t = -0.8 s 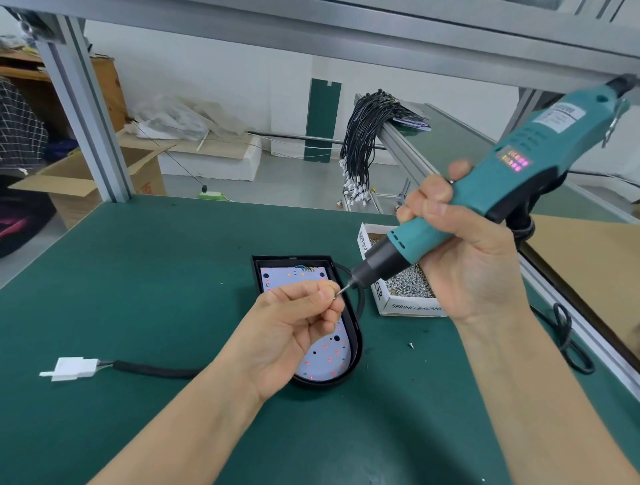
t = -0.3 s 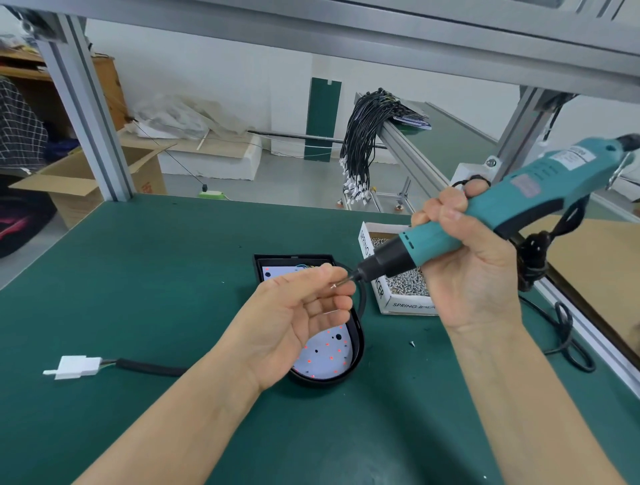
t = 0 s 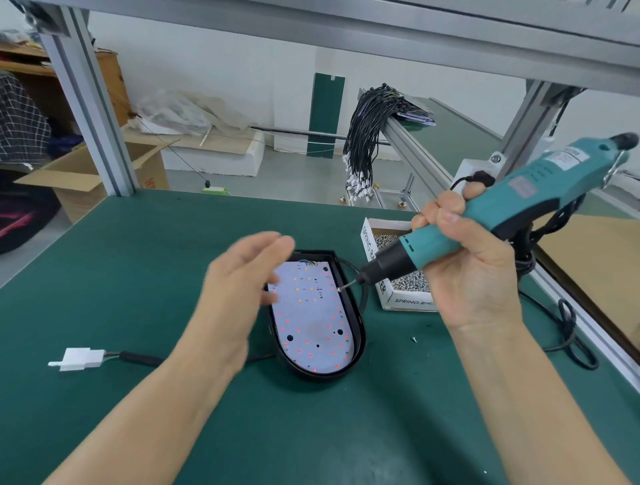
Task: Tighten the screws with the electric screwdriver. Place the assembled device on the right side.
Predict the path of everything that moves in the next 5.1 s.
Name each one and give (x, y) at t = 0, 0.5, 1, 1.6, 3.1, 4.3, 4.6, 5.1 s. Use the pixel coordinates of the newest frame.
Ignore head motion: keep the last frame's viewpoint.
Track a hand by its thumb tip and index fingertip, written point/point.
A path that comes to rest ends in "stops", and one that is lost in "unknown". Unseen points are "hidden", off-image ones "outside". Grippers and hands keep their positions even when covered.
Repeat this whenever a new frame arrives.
teal electric screwdriver: (490, 213) (435, 252) (427, 255) (440, 276) (353, 283) (365, 301) stops
black LED lamp housing with cable: (313, 314) (310, 312) (310, 312) (310, 313) (283, 255) (443, 213) outside outside
small silver screw: (339, 290) (325, 340) (319, 345) (318, 344) (287, 294) (420, 258) (603, 277) hidden
left hand: (296, 244)/(285, 239) (306, 333)/(284, 308) (307, 331)/(285, 305) (304, 328)/(283, 305) (270, 275)/(262, 248) (278, 145)/(291, 125) (632, 193)/outside outside
right hand: (427, 217)/(465, 192) (378, 271)/(408, 245) (364, 288)/(395, 251) (410, 272)/(402, 265) (329, 305)/(360, 289) (447, 239)/(451, 214) outside outside

